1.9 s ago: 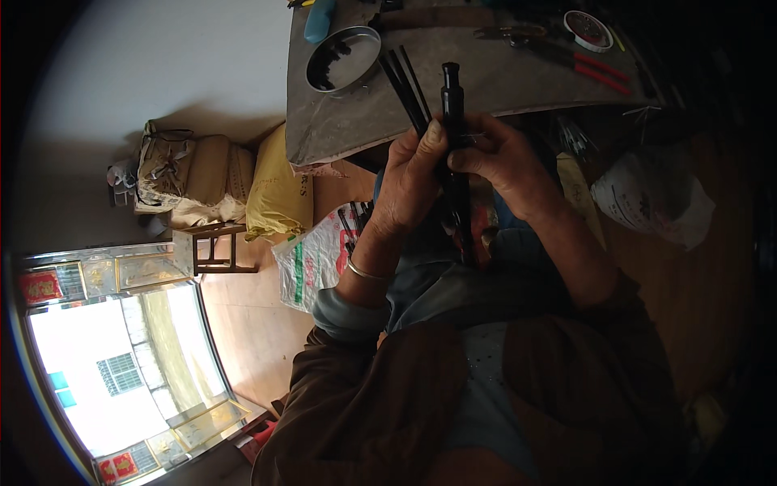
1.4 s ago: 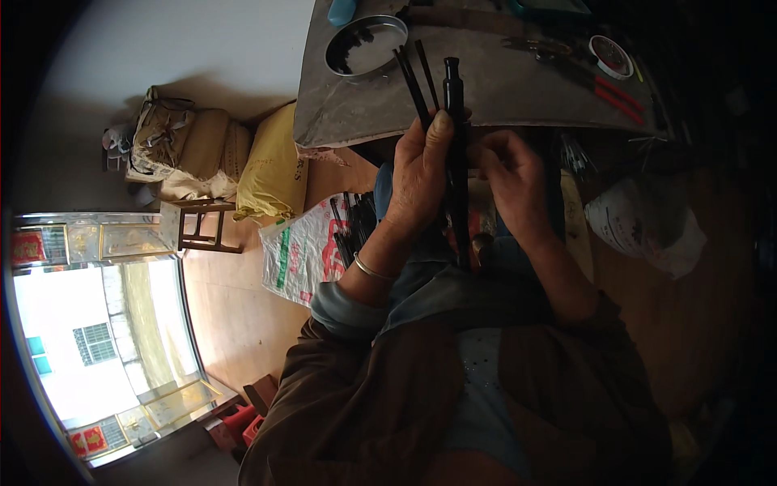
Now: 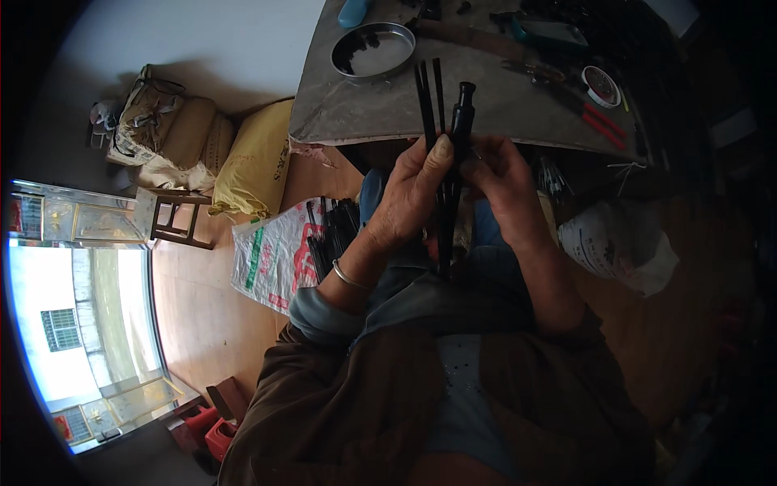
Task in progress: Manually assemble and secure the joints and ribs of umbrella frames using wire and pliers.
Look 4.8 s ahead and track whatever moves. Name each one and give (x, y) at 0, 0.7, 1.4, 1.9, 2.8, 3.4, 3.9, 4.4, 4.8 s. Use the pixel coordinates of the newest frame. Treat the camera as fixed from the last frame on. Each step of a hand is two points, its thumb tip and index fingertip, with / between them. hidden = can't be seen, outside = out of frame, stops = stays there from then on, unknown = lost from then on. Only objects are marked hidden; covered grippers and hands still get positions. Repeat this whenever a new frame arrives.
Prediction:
black umbrella frame (shaft and ribs): (450, 176) (436, 176) (433, 173) (435, 175) (444, 172) (443, 171) (452, 179) (451, 176) (448, 184)
red-handled pliers: (580, 107) (580, 107) (580, 107) (580, 107) (516, 170) (507, 177) (524, 224) (519, 227) (500, 229)
left hand: (444, 142)/(471, 142) (427, 130)/(452, 141) (423, 131)/(440, 152) (424, 138)/(448, 134) (444, 124)/(460, 141) (450, 126)/(458, 143) (448, 129)/(468, 159) (450, 127)/(469, 159) (443, 125)/(476, 156)
right hand: (463, 158)/(470, 147) (464, 161)/(463, 161) (473, 156)/(475, 152) (565, 110)/(567, 111) (535, 192)/(546, 173) (530, 195)/(529, 184) (536, 234)/(527, 234) (558, 252)/(533, 260) (532, 242)/(512, 258)

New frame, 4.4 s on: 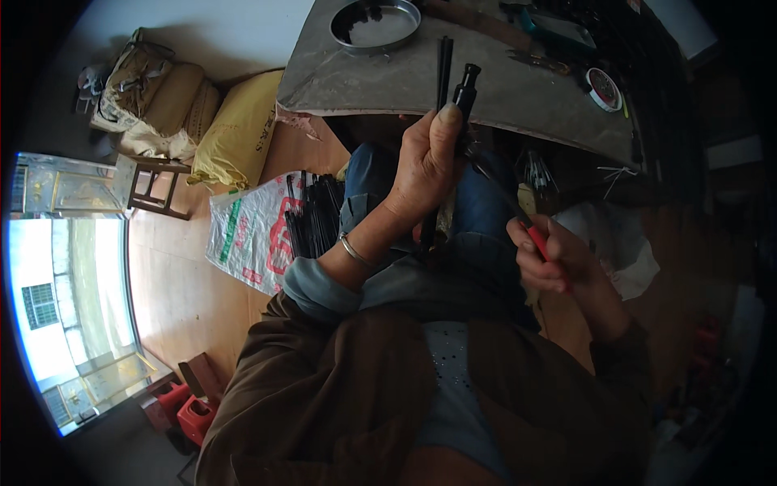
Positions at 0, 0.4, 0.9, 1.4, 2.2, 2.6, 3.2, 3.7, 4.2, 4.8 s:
red-handled pliers: (518, 215) (494, 216) (485, 210) (518, 176) (526, 165) (518, 198) (525, 206) (528, 221) (530, 212) (539, 193)
left hand: (450, 105)/(465, 140) (444, 101)/(473, 138) (435, 94)/(467, 137) (450, 97)/(476, 137) (468, 107)/(468, 124) (476, 116)/(468, 130) (452, 110)/(463, 126) (453, 116)/(469, 138) (465, 131)/(468, 144) (451, 120)/(466, 140)
right hand: (550, 245)/(522, 251) (523, 233)/(500, 246) (504, 227)/(497, 251) (542, 199)/(549, 187) (554, 189)/(563, 160) (529, 225)/(516, 216) (532, 243)/(515, 251) (533, 257)/(517, 250) (530, 257)/(518, 233) (537, 229)/(528, 215)

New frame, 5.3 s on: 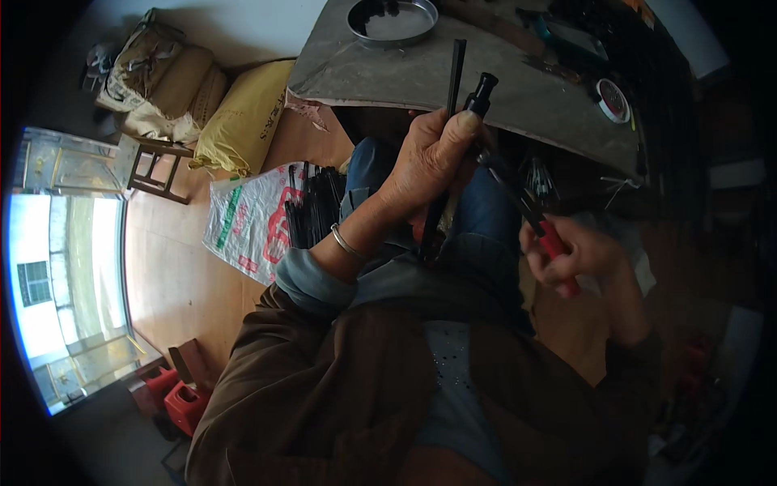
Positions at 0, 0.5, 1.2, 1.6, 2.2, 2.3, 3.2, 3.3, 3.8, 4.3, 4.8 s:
black umbrella frame (shaft and ribs): (453, 164) (446, 162) (442, 161) (439, 146) (463, 143) (463, 141) (449, 147) (443, 145) (431, 148) (423, 150) (419, 150)
red-handled pliers: (532, 216) (516, 212) (504, 213) (552, 157) (606, 77) (608, 76) (598, 92) (567, 101) (507, 94) (486, 79) (486, 96)
left hand: (476, 115)/(487, 150) (454, 94)/(483, 141) (450, 88)/(483, 144) (435, 84)/(463, 124) (464, 84)/(485, 126) (464, 83)/(485, 125) (450, 90)/(477, 115) (444, 88)/(474, 108) (423, 100)/(454, 102) (411, 91)/(452, 101) (405, 87)/(452, 99)
right hand: (543, 271)/(533, 251) (525, 226)/(500, 229) (508, 220)/(496, 267) (566, 162)/(570, 143) (608, 90)/(614, 90) (610, 88)/(615, 90) (578, 87)/(576, 98) (538, 99)/(535, 111) (467, 98)/(462, 107) (458, 83)/(456, 90) (447, 110)/(438, 124)

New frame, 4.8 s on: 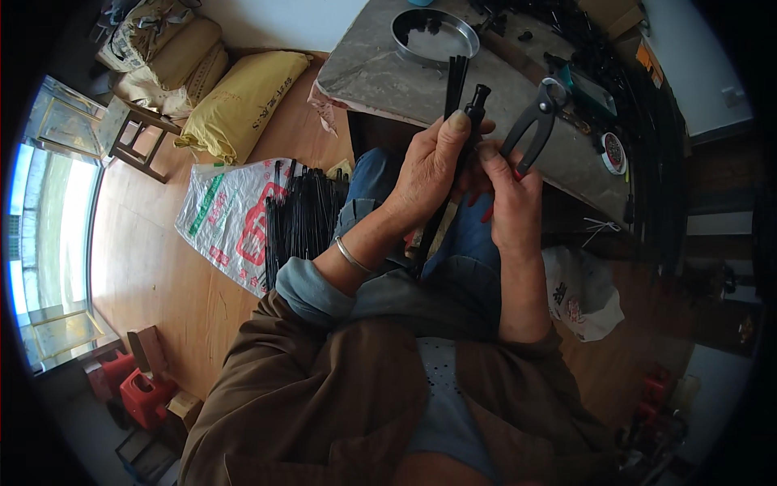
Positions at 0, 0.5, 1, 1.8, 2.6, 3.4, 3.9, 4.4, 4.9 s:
black umbrella frame (shaft and ribs): (452, 176) (452, 179) (453, 179) (454, 182) (455, 182) (459, 183) (466, 185) (476, 187) (464, 166)
red-handled pliers: (526, 140) (527, 145) (526, 148) (524, 150) (525, 153) (528, 147) (525, 238) (537, 243) (544, 211)
left hand: (457, 113)/(487, 133) (462, 112)/(490, 134) (464, 113)/(492, 135) (467, 116)/(495, 132) (468, 118)/(498, 134) (473, 117)/(504, 156) (487, 120)/(501, 173) (495, 122)/(510, 178) (481, 100)/(497, 148)
right hand: (488, 145)/(474, 155) (493, 146)/(478, 157) (494, 148)/(479, 155) (491, 154)/(481, 158) (495, 152)/(483, 163) (499, 157)/(493, 149) (514, 251)/(504, 253) (523, 247)/(513, 262) (528, 216)/(523, 227)

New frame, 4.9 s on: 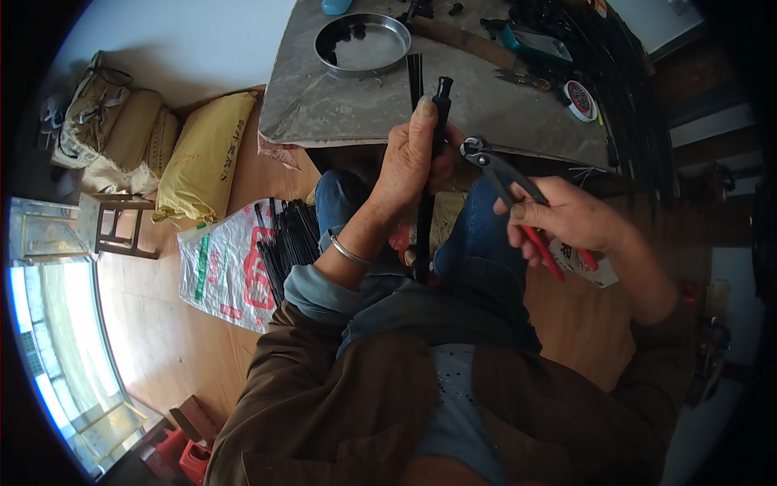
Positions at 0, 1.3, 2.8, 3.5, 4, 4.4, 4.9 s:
black umbrella frame (shaft and ribs): (430, 174) (457, 168) (484, 207) (477, 218) (471, 211) (456, 195) (445, 189)
red-handled pliers: (522, 200) (514, 171) (515, 107) stops
left hand: (425, 101)/(458, 143) (462, 99)/(472, 125) (533, 173)/(532, 158) (507, 176)/(490, 193) (505, 138)/(502, 152) (359, 35)/(357, 26) (432, 118)/(446, 103)
right hand: (509, 205)/(507, 215) (505, 184)/(511, 176) (455, 198)/(463, 190) (490, 200)/(483, 195) (471, 174)/(466, 157) (463, 169)/(464, 163) (453, 161)/(451, 159)

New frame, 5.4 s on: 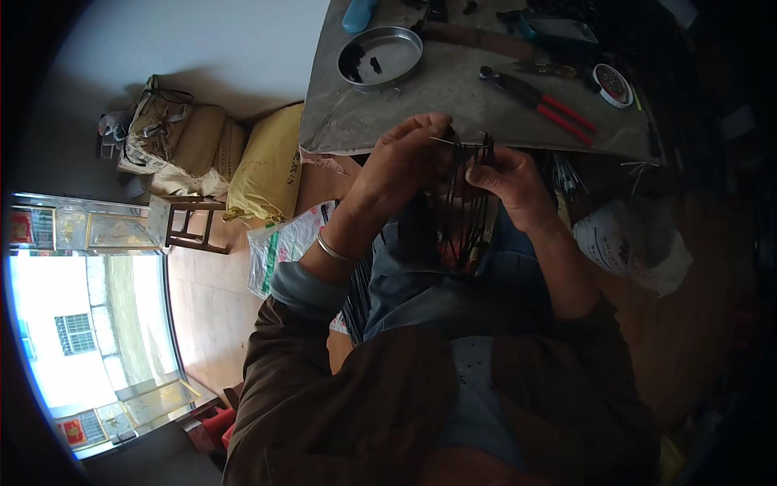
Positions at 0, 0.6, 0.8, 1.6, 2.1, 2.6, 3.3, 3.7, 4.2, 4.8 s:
black umbrella frame (shaft and ribs): (469, 200) (458, 200) (458, 200) (461, 196) (459, 199) (456, 200) (456, 199) (455, 200) stops
right hand: (467, 173)/(465, 172) (457, 168)/(452, 167) (457, 167)/(452, 166) (461, 162)/(456, 162) (461, 161)/(454, 162) (456, 164)/(450, 164) (456, 163)/(450, 164) (456, 161)/(453, 165) (441, 160)/(441, 166) (446, 157)/(444, 162)

